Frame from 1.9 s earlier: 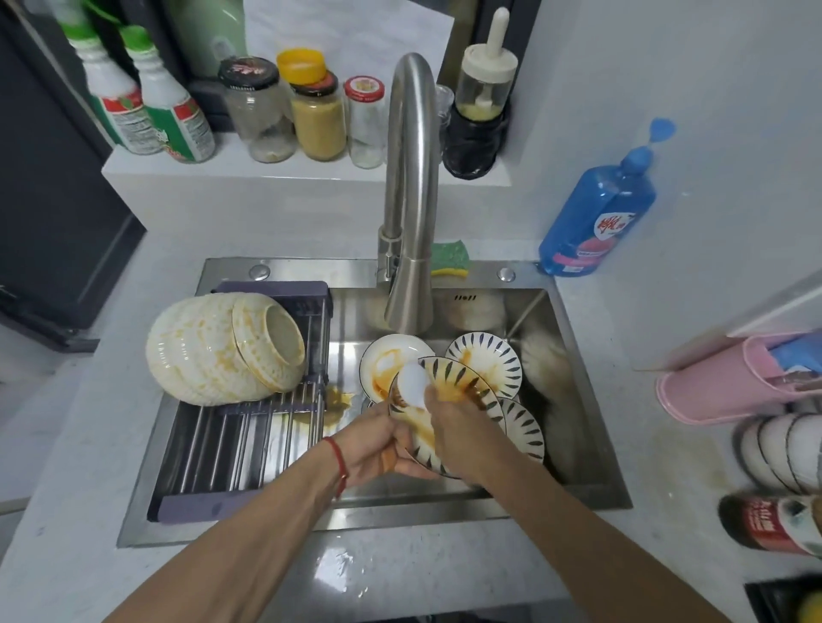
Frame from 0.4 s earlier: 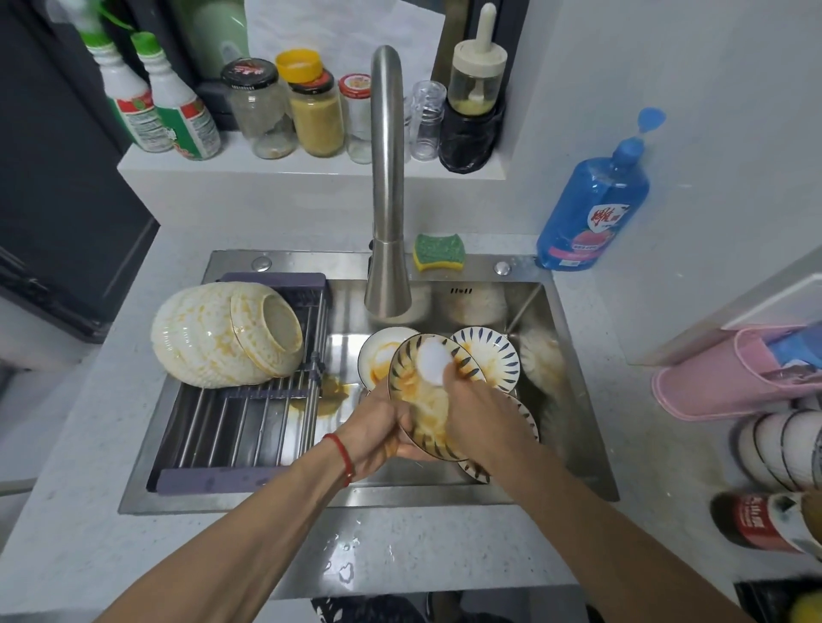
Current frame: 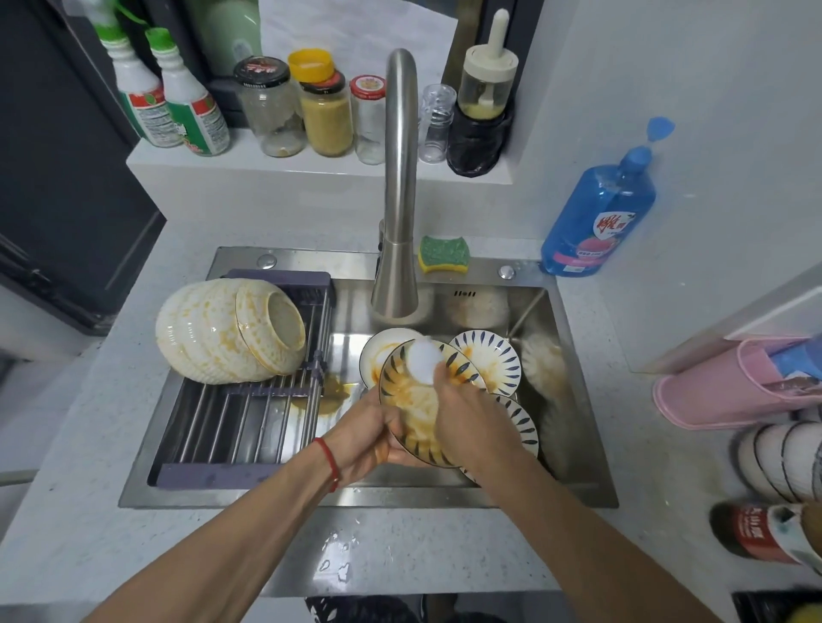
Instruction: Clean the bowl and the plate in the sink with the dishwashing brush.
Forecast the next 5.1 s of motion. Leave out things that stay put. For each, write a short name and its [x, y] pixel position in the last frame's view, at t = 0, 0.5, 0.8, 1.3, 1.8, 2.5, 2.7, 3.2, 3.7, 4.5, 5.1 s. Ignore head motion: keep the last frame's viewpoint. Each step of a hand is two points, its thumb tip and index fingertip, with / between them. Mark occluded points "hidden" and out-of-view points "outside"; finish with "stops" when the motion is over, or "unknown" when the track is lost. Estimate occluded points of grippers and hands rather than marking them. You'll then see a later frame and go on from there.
white dishwashing brush: [424, 362] [406, 385] [437, 392] [440, 374] [402, 407] [458, 418] [483, 369] [520, 341] [479, 348] [475, 361] [491, 368]
shallow bowl with dark-striped rim: [430, 402] [425, 394] [412, 389] [419, 397] [429, 387] [424, 395] [431, 405] [448, 376] [437, 377] [430, 388] [429, 385]
left hand: [398, 441]/[426, 397] [391, 436]/[415, 395] [387, 428]/[403, 370] [393, 431]/[414, 386] [395, 414]/[421, 400] [395, 428]/[415, 403] [389, 426]/[407, 383] [406, 346]/[425, 361] [440, 386]/[425, 361] [436, 396]/[432, 364] [432, 392]/[413, 359]
right hand: [454, 400]/[445, 352] [438, 424]/[425, 369] [456, 432]/[452, 378] [465, 418]/[461, 367] [437, 446]/[412, 397] [486, 450]/[471, 403] [503, 398]/[495, 372] [475, 399]/[495, 385] [493, 381]/[491, 338] [499, 394]/[493, 354] [511, 392]/[500, 366]

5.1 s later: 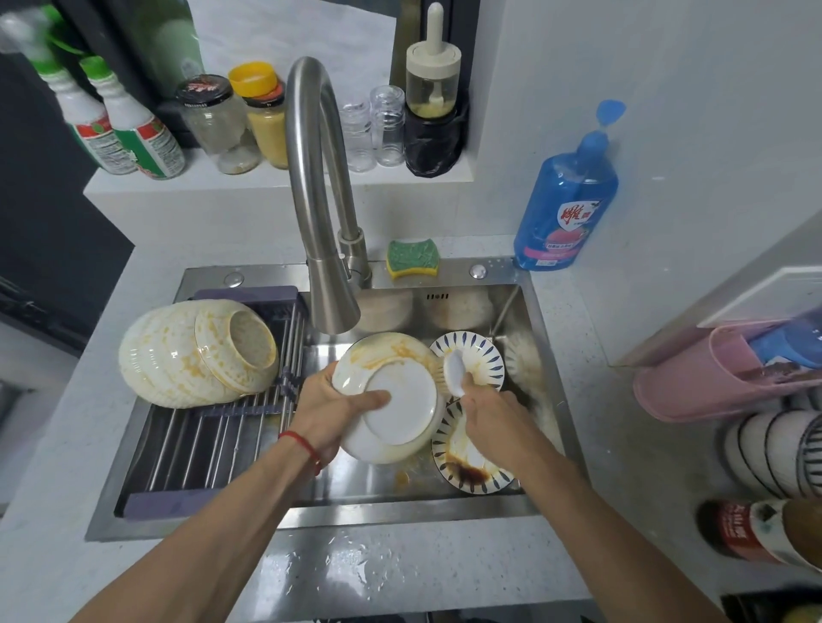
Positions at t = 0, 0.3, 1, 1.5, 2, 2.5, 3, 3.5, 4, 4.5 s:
white dishwashing brush: [453, 375] [434, 378] [413, 402] [424, 401] [426, 409] [432, 375] [424, 401] [412, 403] [423, 374] [470, 366]
shallow bowl with dark-striped rim: [389, 397] [378, 392] [363, 384] [363, 387] [369, 388] [402, 407] [394, 396] [392, 389] [398, 402] [408, 399]
left hand: [390, 405]/[373, 370] [377, 391]/[359, 366] [362, 378]/[355, 376] [370, 384]/[364, 384] [378, 390]/[365, 380] [406, 417]/[396, 371] [394, 407]/[386, 356] [390, 402]/[383, 357] [402, 407]/[397, 359] [413, 405]/[405, 360]
right hand: [473, 399]/[463, 372] [465, 411]/[454, 368] [454, 440]/[439, 379] [453, 440]/[444, 381] [456, 441]/[444, 385] [454, 412]/[451, 358] [449, 437]/[441, 377] [447, 444]/[430, 381] [462, 418]/[445, 356] [460, 396]/[474, 351]

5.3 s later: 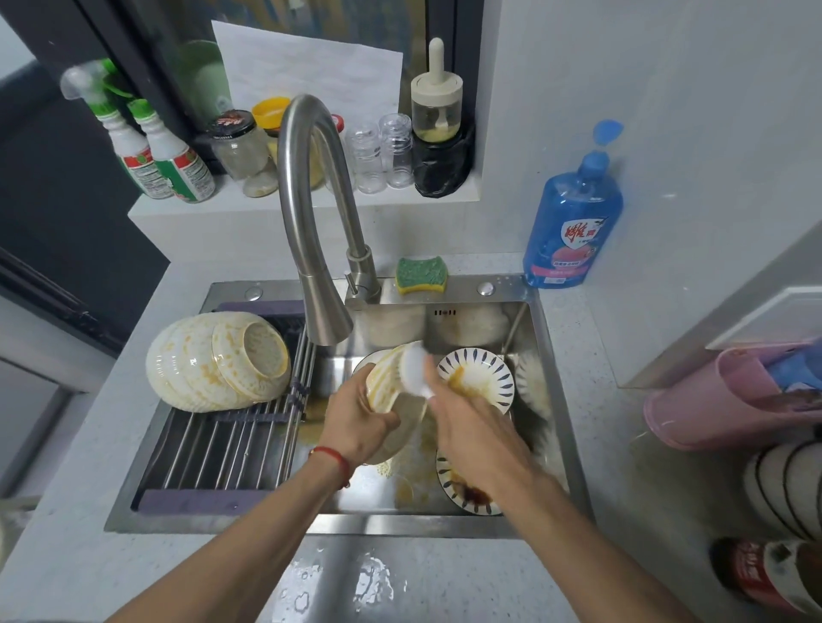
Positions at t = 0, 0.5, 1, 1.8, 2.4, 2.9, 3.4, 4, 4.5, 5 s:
white dishwashing brush: [415, 371] [394, 384] [420, 384] [397, 383] [399, 404] [428, 426] [427, 416] [470, 408] [436, 388] [371, 386]
shallow bowl with dark-striped rim: [392, 403] [380, 426] [375, 419] [339, 418] [264, 363] [246, 345] [252, 356] stops
white ribbed bowl with thin dark rim: [370, 372] [370, 372] [370, 372] [370, 372] [370, 372] [370, 372] [370, 372] [386, 383] [388, 389] [390, 393]
left hand: [396, 424]/[397, 379] [386, 435]/[393, 394] [365, 445]/[378, 396] [325, 445]/[336, 395] [264, 365]/[250, 338] [246, 331]/[222, 315] [261, 334]/[227, 327] [383, 420]/[377, 421] [389, 433]/[390, 418] [370, 446]/[390, 412]
right hand: [442, 405]/[428, 348] [435, 419]/[415, 360] [447, 419]/[433, 377] [412, 418]/[407, 379] [404, 421]/[404, 396] [432, 446]/[431, 425] [433, 431]/[432, 411] [476, 426]/[472, 417] [458, 420]/[449, 380] [394, 422]/[387, 375]

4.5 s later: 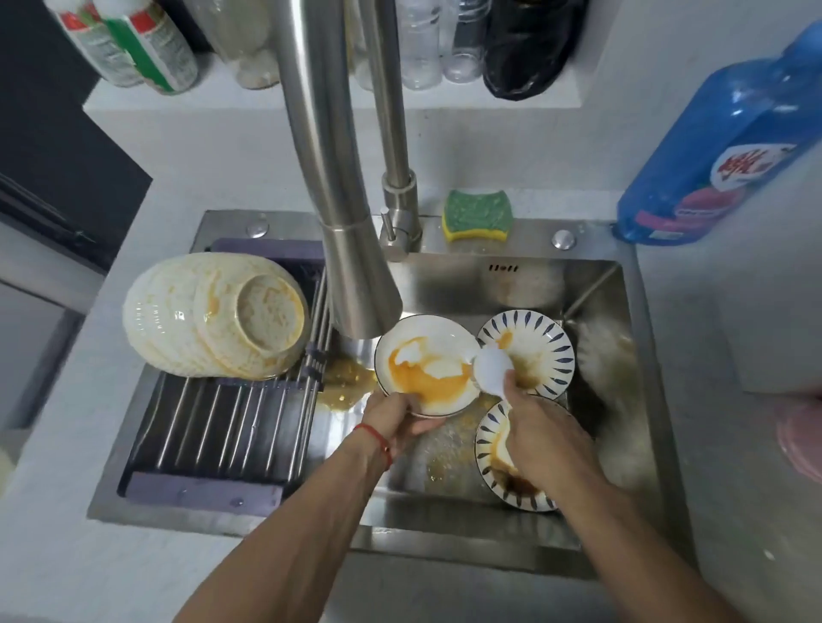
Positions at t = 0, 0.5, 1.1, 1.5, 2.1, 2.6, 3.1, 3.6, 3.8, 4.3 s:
white dishwashing brush: [492, 371] [410, 370] [392, 415] [472, 432] [423, 406] [429, 417] [476, 416] [402, 449] [495, 410] [480, 366]
white ribbed bowl with thin dark rim: [428, 365] [446, 385] [434, 385] [438, 397] [446, 401] [424, 398] [424, 407] [433, 399] [445, 394] [463, 415]
left hand: [424, 415]/[423, 393] [406, 445]/[434, 403] [384, 431]/[423, 387] [401, 439]/[416, 368] [400, 455]/[428, 380] [387, 453]/[407, 369] [388, 454]/[407, 355] [386, 422]/[420, 400] [401, 431]/[413, 357] [415, 449]/[445, 370]
right hand: [520, 417]/[509, 362] [440, 421]/[432, 356] [427, 470]/[411, 393] [507, 469]/[492, 422] [483, 454]/[448, 378] [480, 474]/[454, 397] [500, 473]/[491, 398] [466, 499]/[426, 439] [540, 448]/[517, 422] [524, 428]/[493, 348]

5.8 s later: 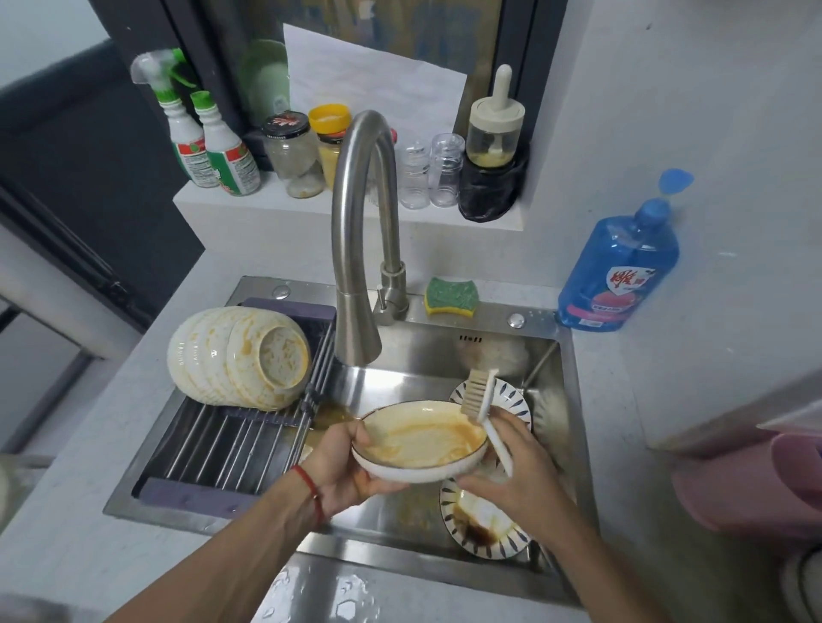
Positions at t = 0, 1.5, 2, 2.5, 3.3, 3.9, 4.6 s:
white dishwashing brush: [484, 402] [474, 387] [463, 399] [446, 410] [448, 417] [425, 445] [433, 403]
white ribbed bowl with thin dark rim: [420, 441] [426, 422] [401, 424] [381, 418] [376, 401] [380, 415] [411, 432]
left hand: [375, 450]/[402, 438] [414, 444]/[414, 405] [401, 444]/[396, 400] [386, 425]/[367, 390] [377, 396]/[376, 391] [394, 417]/[385, 419] [418, 453]/[410, 404]
right hand: [454, 482]/[468, 424] [497, 419]/[484, 363] [478, 414]/[470, 385] [468, 431]/[460, 397] [466, 462]/[462, 394] [454, 487]/[442, 421] [456, 444]/[450, 386]

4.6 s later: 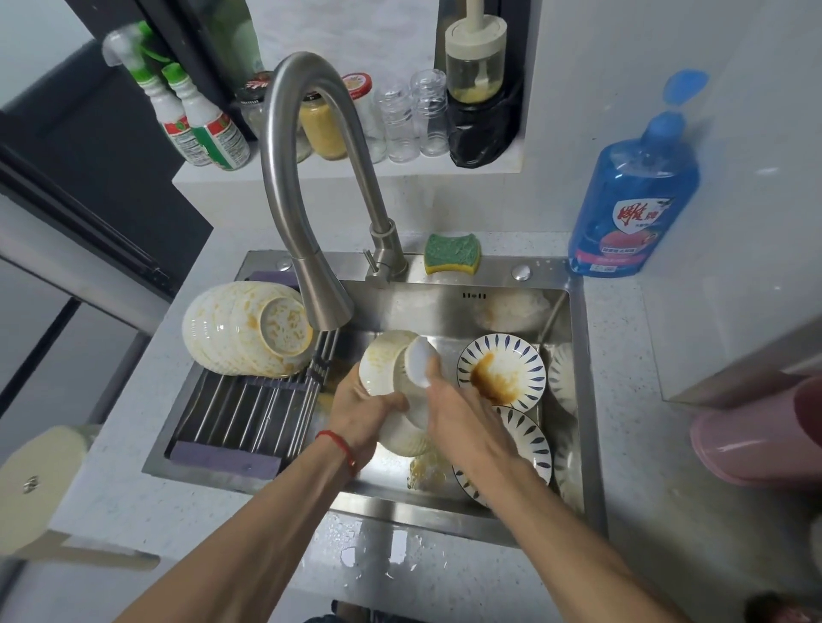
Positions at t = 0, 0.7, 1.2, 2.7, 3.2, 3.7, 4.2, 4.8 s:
white dishwashing brush: [420, 364] [438, 388] [411, 354] [486, 351] [399, 365] [401, 362] [408, 352] [394, 376]
white ribbed bowl with thin dark rim: [401, 393] [397, 378] [401, 391] [410, 388] [389, 402] [381, 399] [362, 393] [288, 355]
left hand: [408, 412]/[400, 366] [394, 392]/[393, 351] [401, 402]/[405, 364] [407, 405]/[397, 359] [401, 414]/[400, 369] [382, 408]/[383, 377] [354, 406]/[362, 377] [284, 366]/[282, 329]
right hand: [445, 403]/[437, 345] [465, 424]/[457, 361] [438, 394]/[429, 335] [471, 363]/[477, 360] [436, 401]/[417, 332] [433, 399]/[414, 332] [415, 373]/[409, 322] [402, 407]/[401, 349]

